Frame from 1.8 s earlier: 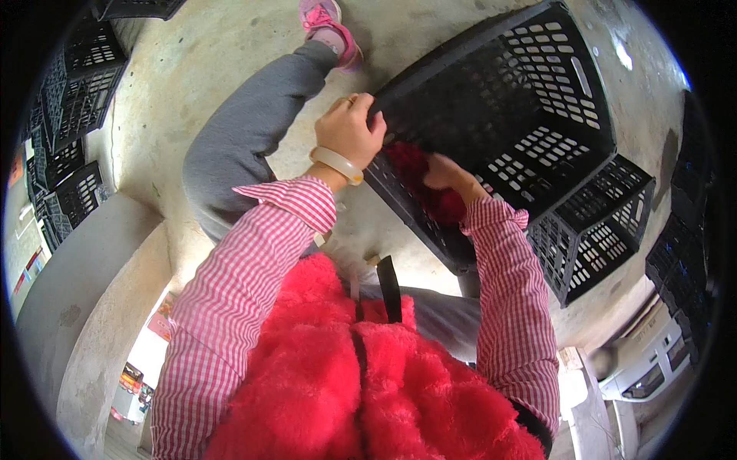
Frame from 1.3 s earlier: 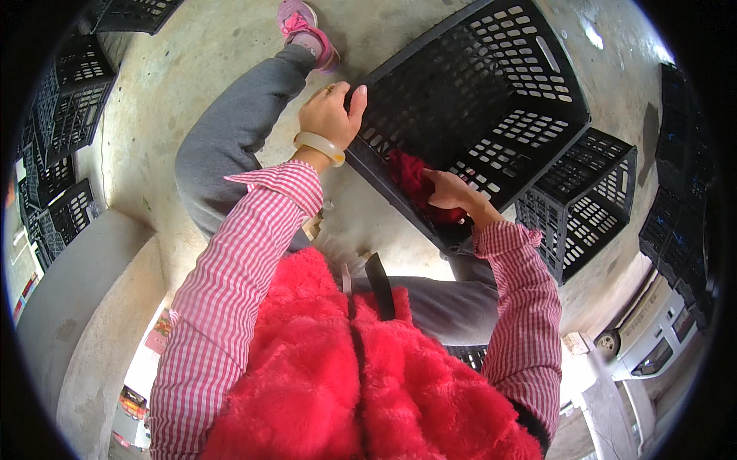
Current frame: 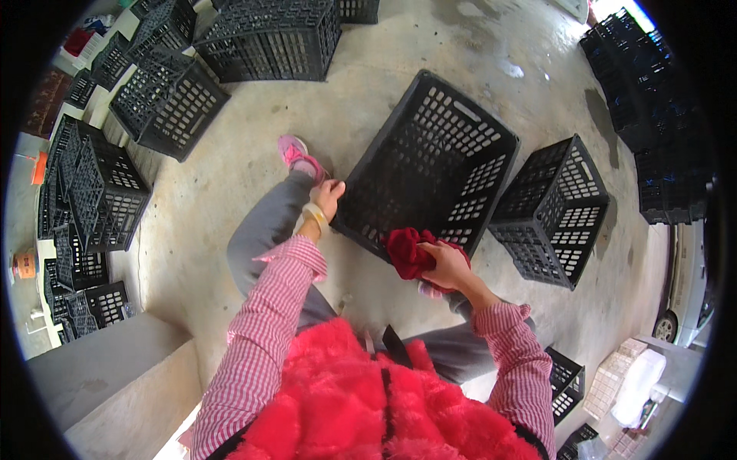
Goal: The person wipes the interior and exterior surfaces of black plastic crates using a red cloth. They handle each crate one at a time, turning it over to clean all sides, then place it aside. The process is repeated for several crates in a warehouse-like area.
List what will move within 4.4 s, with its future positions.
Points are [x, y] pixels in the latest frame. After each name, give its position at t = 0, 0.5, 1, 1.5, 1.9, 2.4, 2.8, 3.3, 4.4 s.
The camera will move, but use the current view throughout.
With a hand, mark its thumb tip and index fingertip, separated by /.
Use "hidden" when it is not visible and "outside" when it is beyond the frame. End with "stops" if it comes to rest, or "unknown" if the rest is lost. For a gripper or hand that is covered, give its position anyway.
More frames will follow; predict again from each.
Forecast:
black plastic crate: [426, 167] [434, 175] [418, 183] [420, 180] [426, 179] [424, 184] [426, 180] [423, 181] [413, 185]
red cloth: [417, 253] [362, 181] [408, 105] [429, 90] [490, 142] [496, 164] [464, 235] [443, 221] [375, 173]
left hand: [340, 183]/[337, 182] [328, 195]/[324, 186] [326, 206]/[328, 193] [317, 203]/[322, 194] [318, 202]/[322, 194] [320, 192]/[321, 185] [323, 185]/[321, 181] [338, 189]/[329, 196] [333, 240]/[329, 233]
right hand: [423, 276]/[418, 246] [368, 192]/[352, 177] [420, 102]/[415, 81] [440, 88]/[442, 77] [508, 136]/[511, 133] [510, 167]/[510, 164] [478, 243]/[485, 228] [458, 226]/[476, 204] [365, 191]/[373, 169]

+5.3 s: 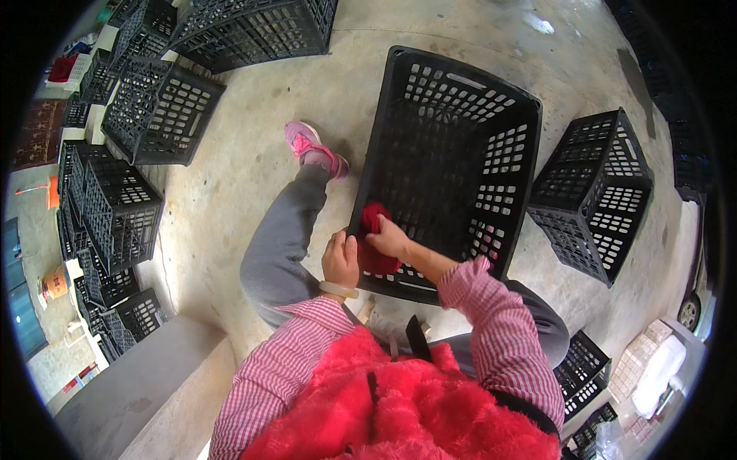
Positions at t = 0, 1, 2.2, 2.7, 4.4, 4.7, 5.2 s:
black plastic crate: [444, 178] [445, 177] [446, 174] [445, 173] [423, 186] [427, 191] [434, 197]
red cloth: [375, 239] [412, 183] [445, 123] [413, 108] [493, 133] [475, 191] [499, 163]
left hand: [352, 238]/[348, 231] [354, 241]/[349, 231] [355, 252]/[348, 241] [356, 254]/[348, 242] [362, 244]/[356, 231] [361, 241]/[355, 228] [361, 238]/[354, 229]
right hand: [369, 236]/[371, 219] [404, 169]/[396, 145] [455, 130]/[447, 115] [412, 113]/[405, 103] [497, 130]/[495, 123] [478, 206]/[483, 196] [511, 149]/[507, 139]

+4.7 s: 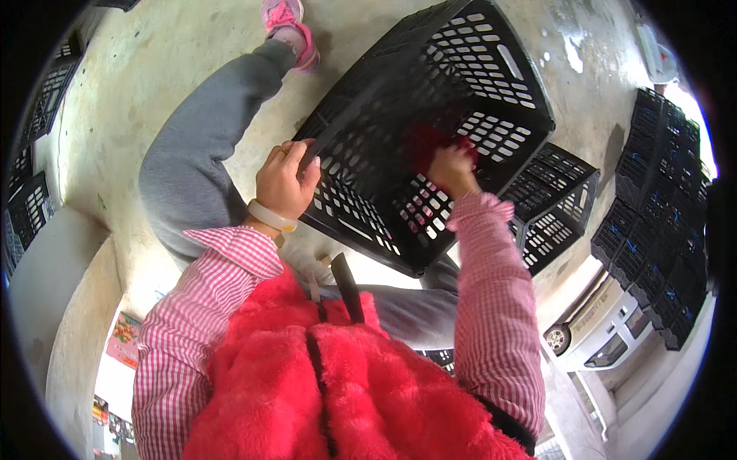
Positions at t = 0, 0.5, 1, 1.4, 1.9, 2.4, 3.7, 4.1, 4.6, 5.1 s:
black plastic crate: [421, 138] [423, 148] [427, 140] [427, 133] [418, 134] [433, 128] [455, 154] [539, 254] [535, 172] [505, 156]
red cloth: [438, 149] [483, 143] [409, 218] [451, 102] [464, 101] [377, 183] [530, 263] [532, 260] [565, 235] [613, 197]
left hand: [316, 160]/[313, 142] [315, 155]/[310, 140] [314, 153]/[308, 140] [312, 158]/[306, 145] [307, 167]/[304, 150] [307, 154]/[301, 139] [411, 252]/[432, 249] [611, 229]/[624, 218] [665, 112]/[657, 92] [672, 100]/[624, 34]
right hand: [435, 166]/[442, 158] [504, 141]/[502, 127] [425, 224]/[426, 210] [471, 112]/[477, 99] [459, 115]/[471, 105] [374, 185]/[377, 181] [524, 284]/[529, 267] [525, 278]/[530, 262] [566, 257]/[572, 237] [584, 221]/[630, 179]

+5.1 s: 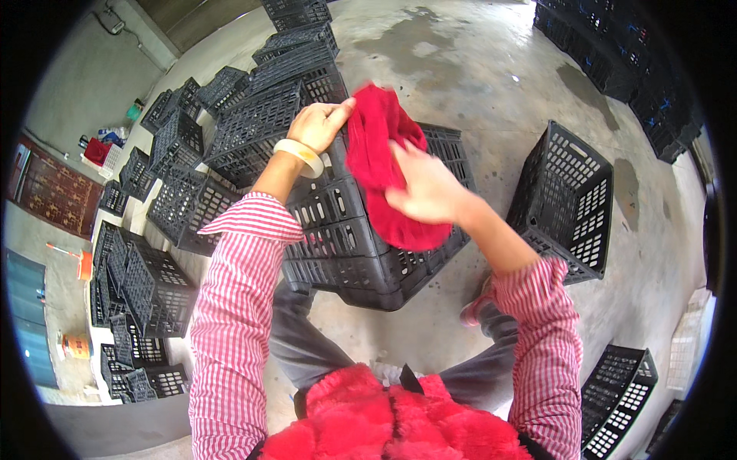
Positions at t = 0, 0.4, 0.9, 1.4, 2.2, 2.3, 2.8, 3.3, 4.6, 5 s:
black plastic crate: [371, 216] [369, 214] [370, 212] [385, 223] [372, 219] [380, 214] [376, 214] [390, 196] [374, 204] [368, 207]
red cloth: [389, 167] [451, 232] [420, 212] [428, 192] [365, 107] [337, 145] [471, 170] [323, 194] [394, 234] [473, 214]
left hand: [351, 105]/[337, 120] [370, 105]/[358, 113] [378, 87]/[359, 107] [388, 88]/[376, 113] [328, 115]/[330, 126] [316, 121]/[319, 132] [287, 131]/[285, 148] [304, 113]/[301, 133] [284, 120]/[289, 130] [282, 115]/[282, 132]
right hand: [391, 193]/[390, 148] [472, 236]/[449, 197] [444, 251]/[415, 217] [431, 193]/[407, 149] [371, 151]/[375, 93] [349, 196]/[341, 143] [477, 188]/[469, 167] [344, 242]/[333, 221] [421, 258]/[405, 247] [456, 234]/[472, 212]

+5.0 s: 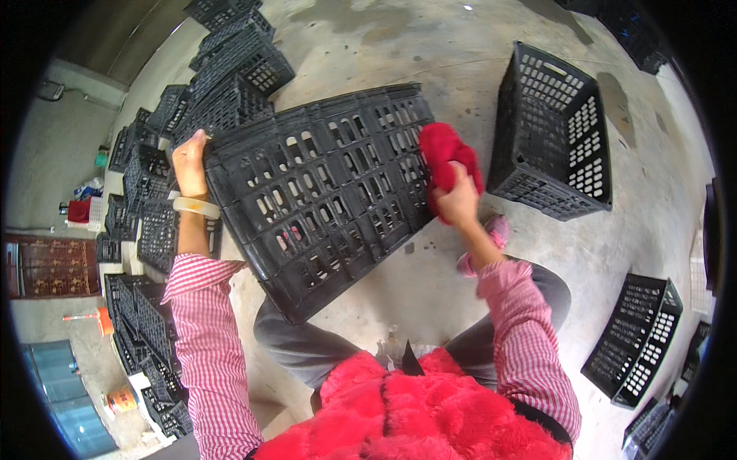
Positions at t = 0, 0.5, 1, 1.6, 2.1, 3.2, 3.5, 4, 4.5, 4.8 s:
black plastic crate: [322, 193] [348, 190] [336, 197] [328, 197] [329, 191] [375, 158] [358, 168] [356, 176] [367, 182] [360, 172]
red cloth: [449, 164] [308, 298] [449, 176] [453, 138] [441, 184] [378, 236] [393, 218] [393, 201] [425, 74] [423, 170]
left hand: [200, 131]/[208, 147] [226, 116]/[229, 134] [216, 121]/[219, 141] [198, 134]/[210, 144] [233, 91]/[238, 109] [280, 49]/[278, 54] [249, 75]/[250, 76] [244, 81]/[244, 85] [255, 79]/[254, 79] [252, 68]/[252, 72]
right hand: [435, 191]/[447, 163] [338, 339]/[309, 326] [469, 192]/[458, 166] [451, 141]/[444, 131] [438, 183]/[428, 170] [389, 287]/[381, 236] [416, 233]/[396, 168] [408, 248]/[398, 198] [415, 70]/[422, 32] [432, 204]/[434, 154]

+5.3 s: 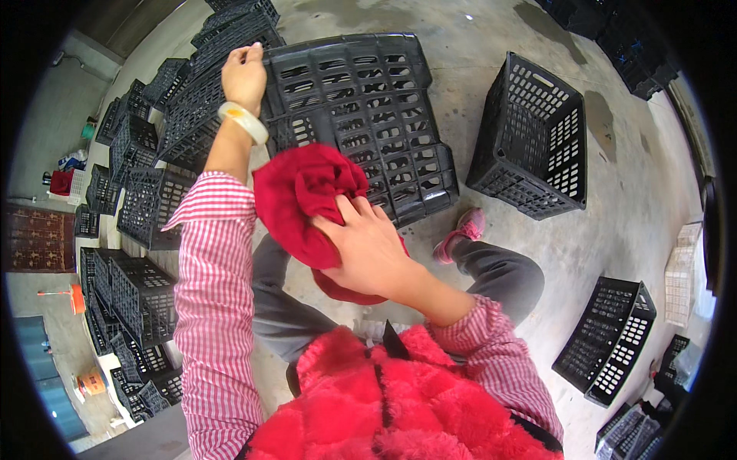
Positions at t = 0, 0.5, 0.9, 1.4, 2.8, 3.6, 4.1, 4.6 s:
black plastic crate: [355, 138] [337, 139] [337, 128] [329, 129] [355, 160] [344, 151] [373, 149] [370, 142]
red cloth: [313, 212] [478, 183] [364, 209] [447, 142] [367, 89] [367, 252] [342, 130] [393, 242]
left hand: [260, 43]/[256, 50] [225, 66]/[222, 70] [224, 64]/[221, 70] [227, 67]/[224, 70] [271, 99]/[286, 100] [236, 95]/[247, 96] [272, 51]/[286, 53] [276, 49]/[284, 53]
right hand: [333, 264]/[321, 220] [477, 191]/[484, 163] [361, 256]/[370, 212] [441, 179]/[447, 143] [367, 130]/[363, 75] [381, 275]/[366, 244] [339, 177]/[337, 137] [409, 246]/[406, 220]

